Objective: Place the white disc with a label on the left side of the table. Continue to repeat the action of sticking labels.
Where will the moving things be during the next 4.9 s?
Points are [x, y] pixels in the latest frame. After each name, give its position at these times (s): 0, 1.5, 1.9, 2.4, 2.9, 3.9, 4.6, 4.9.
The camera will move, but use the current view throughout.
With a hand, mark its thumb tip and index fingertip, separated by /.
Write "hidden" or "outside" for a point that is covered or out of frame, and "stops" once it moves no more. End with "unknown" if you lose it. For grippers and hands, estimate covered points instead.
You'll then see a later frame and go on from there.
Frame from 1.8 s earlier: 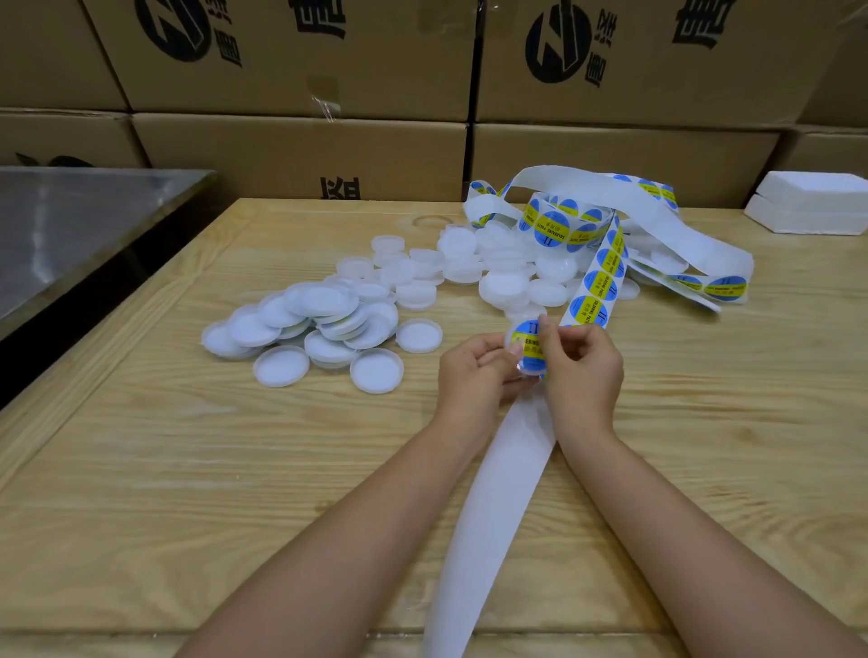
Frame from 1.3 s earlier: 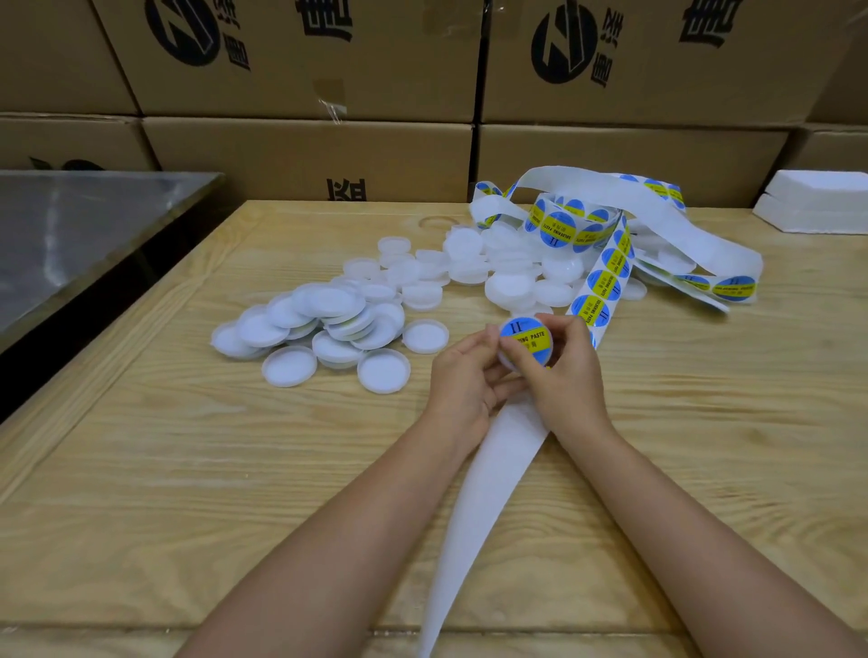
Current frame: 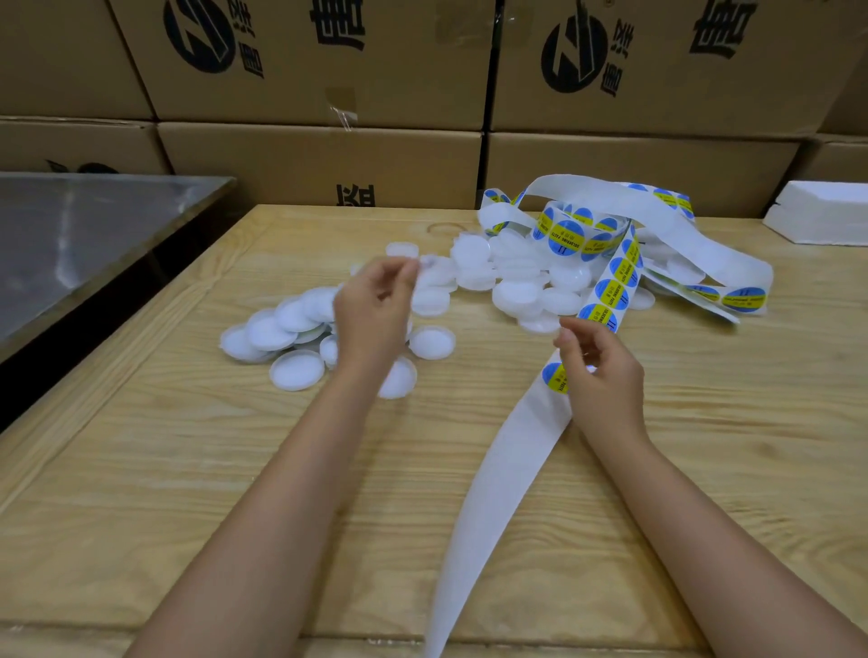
round blue and yellow label: [557, 376] [557, 376] [557, 376] [552, 402] [549, 399] [552, 318] [572, 314] [574, 305]
left hand: [412, 263]/[418, 267] [268, 277]/[261, 259] [540, 373]/[556, 345] [548, 398]/[559, 373] [547, 395]/[549, 374] [498, 332]/[474, 295] [507, 336]/[513, 327] [521, 331]/[525, 330]
right hand: [564, 333]/[558, 319] [590, 342]/[573, 340] [587, 335]/[582, 372] [579, 332]/[568, 365] [583, 327]/[560, 361] [568, 329]/[565, 335] [586, 328]/[586, 332] [585, 323]/[589, 326]

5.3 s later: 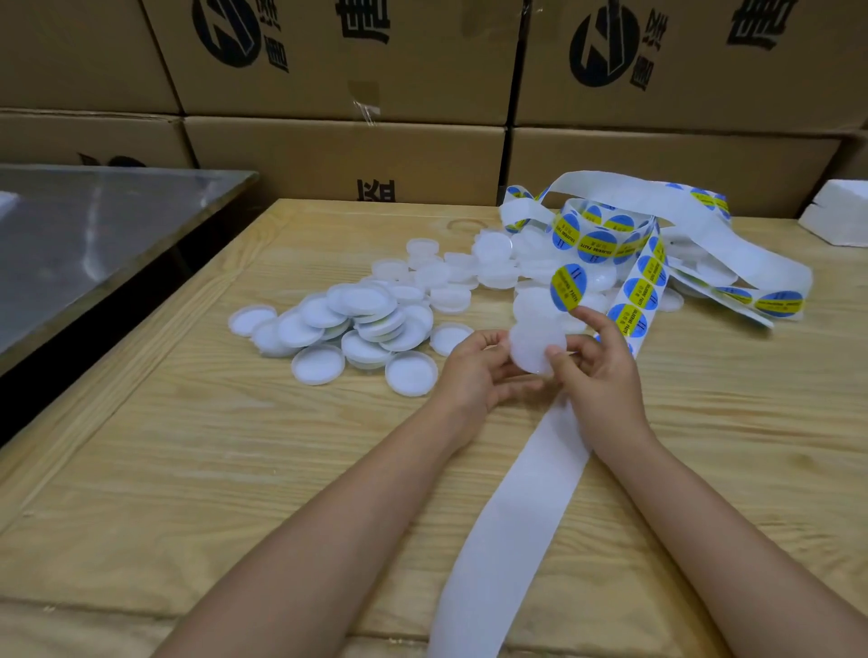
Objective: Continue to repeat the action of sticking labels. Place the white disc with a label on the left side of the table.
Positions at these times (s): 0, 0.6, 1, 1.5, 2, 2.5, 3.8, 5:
white plastic disc: [536, 347] [529, 345] [527, 344] [531, 348] [532, 352] [535, 357] [544, 354] [340, 257]
round blue and yellow label: [568, 286] [571, 291] [556, 322] [532, 345] [533, 349] [534, 355] [545, 351] hidden
left hand: [511, 343]/[521, 342] [502, 331]/[519, 332] [501, 335]/[518, 337] [505, 336]/[523, 342] [510, 341]/[522, 346] [512, 346]/[519, 351] [518, 341]/[532, 348] [329, 263]/[328, 266]
right hand: [550, 348]/[570, 308] [546, 347]/[571, 312] [578, 322]/[572, 329] [552, 336]/[555, 353] [552, 341]/[558, 361] [549, 348]/[561, 367] [525, 343]/[548, 337] [583, 356]/[586, 340]

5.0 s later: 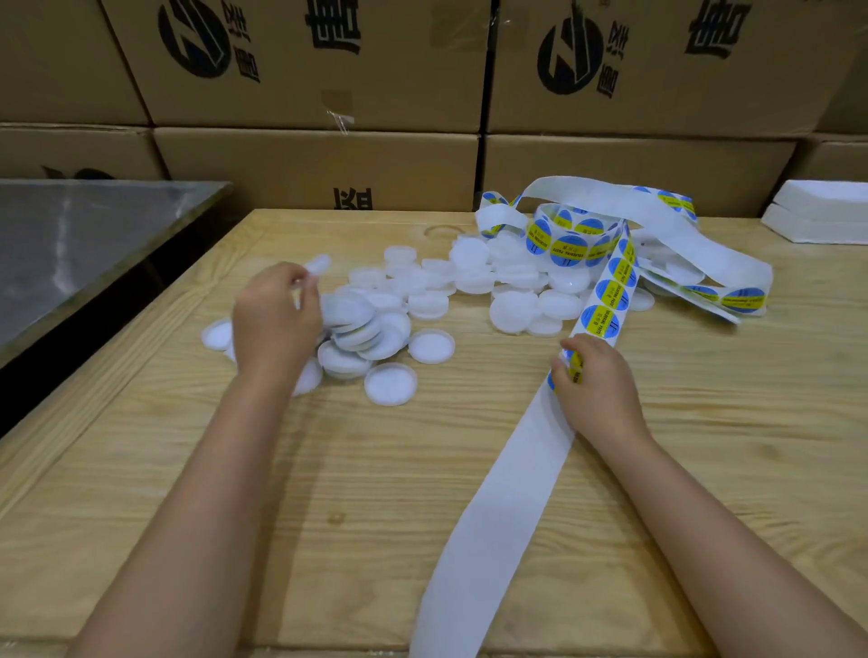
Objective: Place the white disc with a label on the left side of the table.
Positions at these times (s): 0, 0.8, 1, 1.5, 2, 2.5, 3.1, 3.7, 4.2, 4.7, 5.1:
white plastic disc: [313, 267] [277, 318] stops
white plastic disc: hidden hidden hidden hidden [529, 336] [529, 336] [529, 336] [533, 365] [506, 347] [506, 352] [511, 359]
long strip of round labels: [598, 323] [583, 334] [584, 336] [583, 332] [593, 329] [585, 326] [602, 332] stops
round blue and yellow label: hidden [545, 399] [545, 399] [538, 414] [536, 408] [499, 348] [536, 328] [587, 299] [553, 288] [535, 334] [513, 356]
left hand: [303, 274]/[303, 276] [366, 297]/[372, 295] [510, 365]/[513, 362] [531, 402]/[544, 382] [530, 393]/[531, 390] [484, 343]/[478, 342] [491, 343]/[469, 299] [523, 373]/[527, 369] [479, 325]/[497, 336] [484, 335]/[503, 343] [491, 341]/[509, 350]
right hand: [558, 358]/[561, 342] [581, 377]/[555, 345] [580, 375]/[551, 349] [567, 370]/[536, 358] [572, 367]/[543, 356] [530, 347]/[523, 349] [555, 334]/[553, 337] [582, 331]/[596, 316] [531, 351]/[553, 309] [547, 335]/[545, 343] [528, 349]/[529, 364]

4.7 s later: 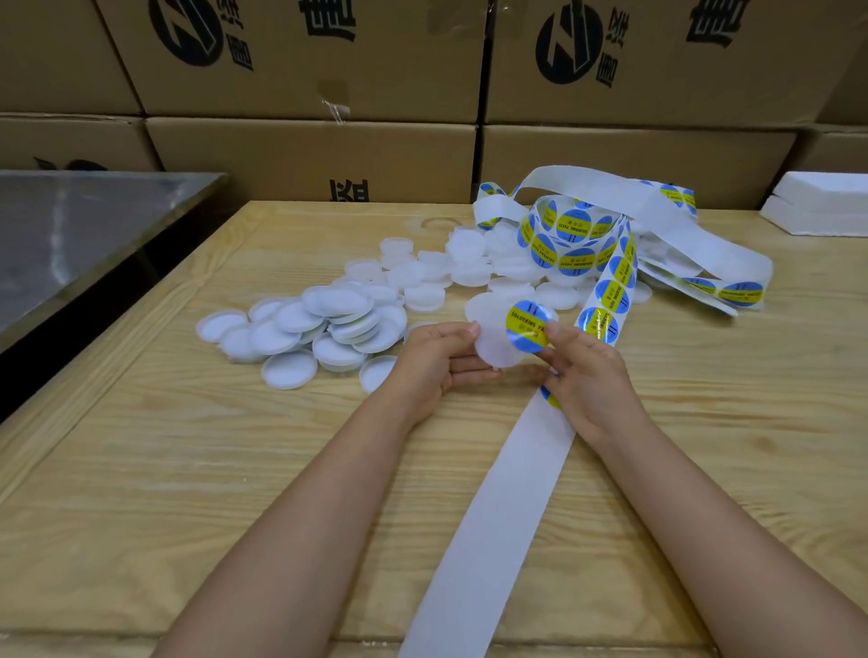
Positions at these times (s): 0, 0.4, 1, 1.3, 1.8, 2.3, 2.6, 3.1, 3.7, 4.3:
white plastic disc: [500, 343] [505, 351] [507, 352] [508, 354] [508, 354] [512, 345] [512, 345] [519, 342] [508, 349] [291, 265]
round blue and yellow label: [530, 326] [508, 348] [509, 350] [509, 352] [509, 352] [512, 344] [512, 344] [521, 341] [507, 346] hidden
left hand: [480, 327]/[498, 335] [486, 334]/[505, 342] [490, 334]/[509, 345] [491, 336]/[509, 349] [489, 338]/[504, 350] [493, 335]/[506, 341] [495, 334]/[515, 342] [500, 333]/[517, 337] [484, 329]/[502, 341] [285, 284]/[291, 287]
right hand: [543, 327]/[540, 335] [523, 341]/[524, 356] [523, 344]/[527, 356] [521, 346]/[524, 359] [520, 347]/[530, 356] [525, 337]/[537, 333] [535, 328]/[539, 331] [506, 334]/[536, 329] [535, 330]/[537, 338] [585, 330]/[574, 325]

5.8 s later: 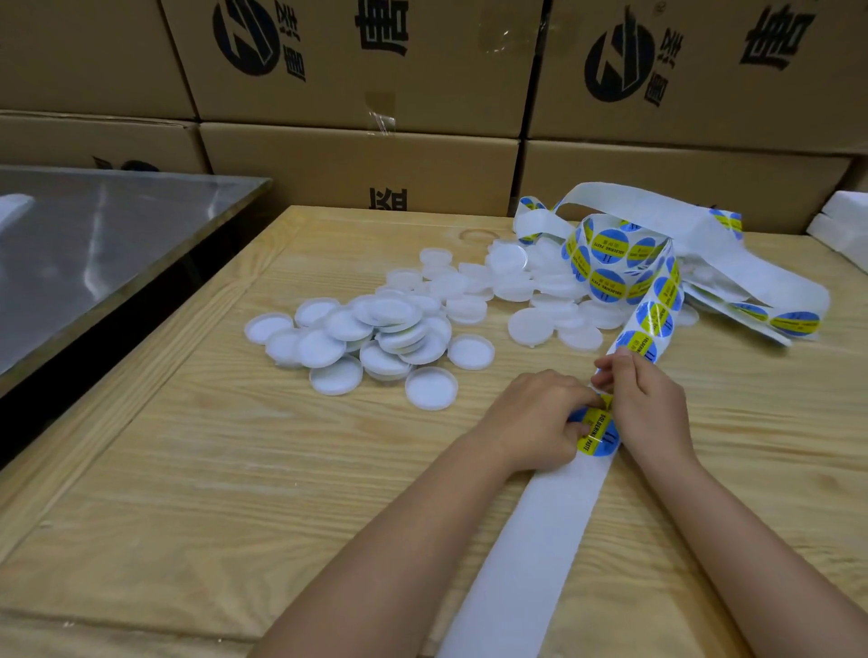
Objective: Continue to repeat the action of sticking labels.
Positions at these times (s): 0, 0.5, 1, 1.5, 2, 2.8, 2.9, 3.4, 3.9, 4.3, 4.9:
white plastic disc: [530, 326] [530, 326] [530, 326] [530, 326] [531, 326] [539, 360] [539, 361] [530, 356] [541, 367] [542, 371] [542, 375]
long strip of round labels: [637, 346] [648, 348] [645, 340] [664, 356] stops
round blue and yellow label: [595, 431] [589, 430] [556, 344] [576, 341] [596, 338] [572, 308] [570, 309] [580, 316] [548, 366] [543, 370] [542, 374]
left hand: [582, 422]/[602, 398] [590, 415]/[584, 410] [532, 351]/[531, 347] [532, 343]/[536, 317] [544, 349]/[533, 315] [574, 390]/[536, 320] [572, 390]/[538, 315] [510, 347]/[527, 345] [521, 351]/[544, 354] [525, 353]/[550, 357] [525, 356]/[542, 362]
right hand: [623, 350]/[595, 368] [632, 341]/[600, 365] [619, 348]/[604, 351] [591, 348]/[595, 350] [611, 347]/[612, 351] [564, 362]/[580, 321] [562, 364]/[577, 323] [593, 341]/[595, 330] [566, 356]/[554, 371] [559, 364]/[553, 375] [554, 365]/[559, 378]

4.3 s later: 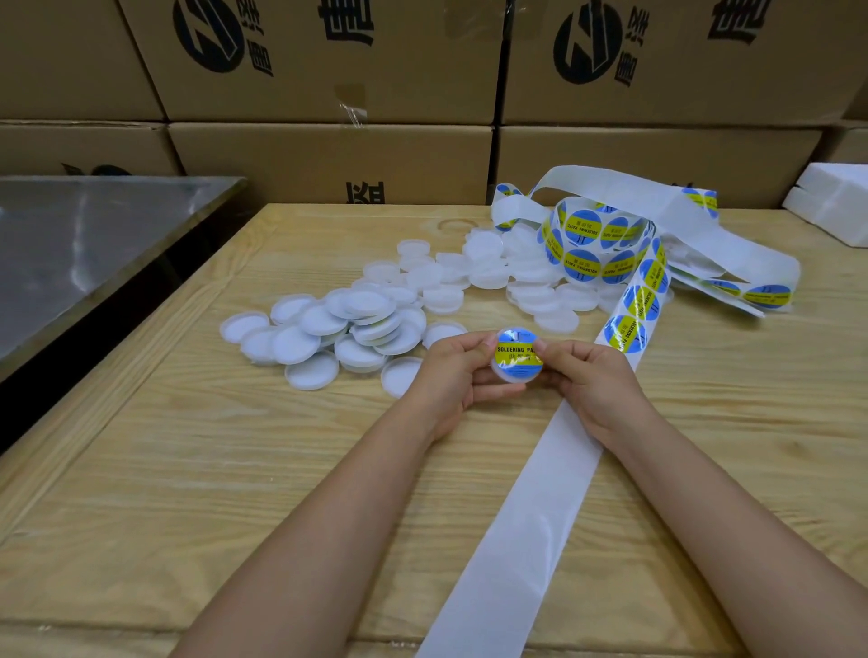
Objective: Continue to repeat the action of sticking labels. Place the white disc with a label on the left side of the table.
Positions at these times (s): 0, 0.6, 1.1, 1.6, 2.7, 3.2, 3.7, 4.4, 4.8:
white plastic disc: [515, 355] [516, 359] [515, 356] [518, 350] [514, 356] [516, 339] [529, 386] [474, 365] [446, 354]
long strip of round labels: [625, 334] [625, 334] [625, 334] [625, 334] [625, 334] [625, 334] [625, 334] [622, 331] [607, 333]
round blue and yellow label: [517, 354] [516, 358] [515, 355] [518, 348] [514, 354] [516, 339] [529, 386] [475, 365] [446, 354]
left hand: [497, 338]/[522, 341] [498, 341]/[516, 346] [495, 337]/[508, 343] [495, 337]/[514, 343] [488, 338]/[511, 343] [502, 336]/[515, 318] [541, 403]/[539, 366] [471, 358]/[444, 354] [557, 380]/[558, 376]
right hand: [531, 347]/[526, 359] [527, 348]/[532, 361] [527, 352]/[533, 351] [535, 339]/[536, 333] [526, 352]/[543, 356] [547, 336]/[546, 330] [528, 360]/[531, 358] [616, 348]/[610, 336] [595, 366]/[586, 342]

